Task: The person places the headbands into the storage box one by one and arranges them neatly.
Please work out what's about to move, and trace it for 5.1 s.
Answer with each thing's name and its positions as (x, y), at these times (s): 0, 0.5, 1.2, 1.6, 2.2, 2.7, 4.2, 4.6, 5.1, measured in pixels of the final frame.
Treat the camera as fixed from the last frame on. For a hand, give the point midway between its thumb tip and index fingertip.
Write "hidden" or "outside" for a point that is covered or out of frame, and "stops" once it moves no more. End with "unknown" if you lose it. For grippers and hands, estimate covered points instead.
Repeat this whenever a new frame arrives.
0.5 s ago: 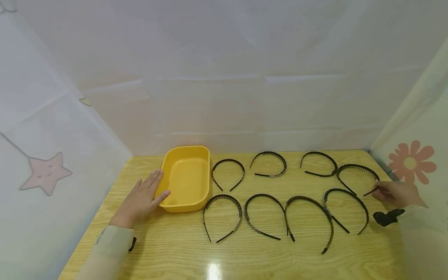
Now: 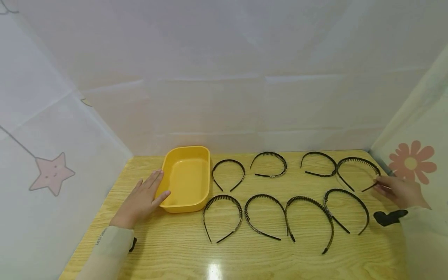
black toothed headband: (358, 173) (346, 167) (321, 165) (309, 165) (292, 163) (280, 161) (228, 165) (212, 164) (195, 168)
right hand: (370, 175) (358, 173) (335, 168) (322, 166) (305, 165) (293, 164) (241, 168) (223, 166) (205, 169)

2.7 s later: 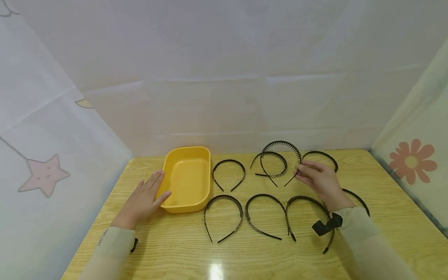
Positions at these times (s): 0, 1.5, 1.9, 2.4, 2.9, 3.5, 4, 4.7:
black toothed headband: (281, 161) (228, 165) (212, 164) (196, 168) (190, 173) (187, 179) (186, 182) (184, 187)
right hand: (293, 163) (241, 167) (223, 166) (206, 169) (197, 171) (190, 173) (189, 175) (188, 178)

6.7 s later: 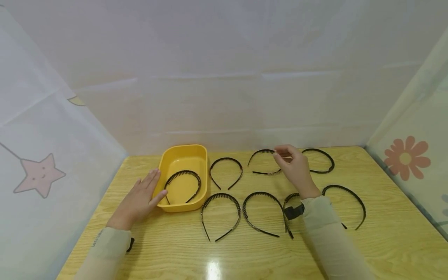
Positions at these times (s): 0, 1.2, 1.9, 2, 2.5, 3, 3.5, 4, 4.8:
black toothed headband: (317, 160) (317, 160) (316, 161) (316, 161) (316, 161) (317, 164) (317, 166) (314, 165) (306, 162)
right hand: (268, 151) (315, 153) (329, 163) (328, 165) (325, 172) (328, 171) (327, 169) (325, 164) (317, 159)

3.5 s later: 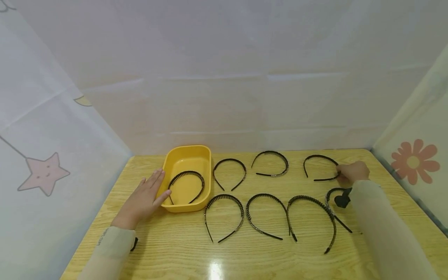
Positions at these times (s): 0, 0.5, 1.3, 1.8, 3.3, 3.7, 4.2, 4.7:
black toothed headband: (322, 168) (320, 168) (311, 164) (303, 162) (262, 159) (250, 160) (234, 162) (218, 162)
right hand: (332, 171) (330, 166) (323, 161) (315, 159) (276, 157) (263, 157) (246, 158) (230, 159)

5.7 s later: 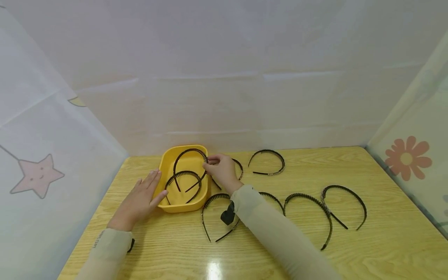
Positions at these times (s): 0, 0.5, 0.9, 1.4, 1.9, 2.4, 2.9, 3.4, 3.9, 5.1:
black toothed headband: (190, 169) (188, 174) (188, 177) (187, 178) (188, 182) stops
right hand: (199, 162) (192, 165) (191, 165) (193, 166) (197, 167) (209, 164) (231, 162) (257, 162) (276, 170) (325, 178)

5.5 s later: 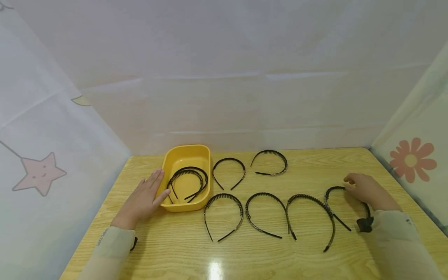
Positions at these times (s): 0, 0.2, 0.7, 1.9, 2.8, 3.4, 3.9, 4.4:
black toothed headband: (347, 207) (347, 207) (347, 207) (344, 196) (334, 177) (319, 169) (305, 167) (293, 167)
right hand: (340, 184) (343, 187) (347, 191) (351, 183) (346, 172) (331, 166) (318, 164) (306, 163)

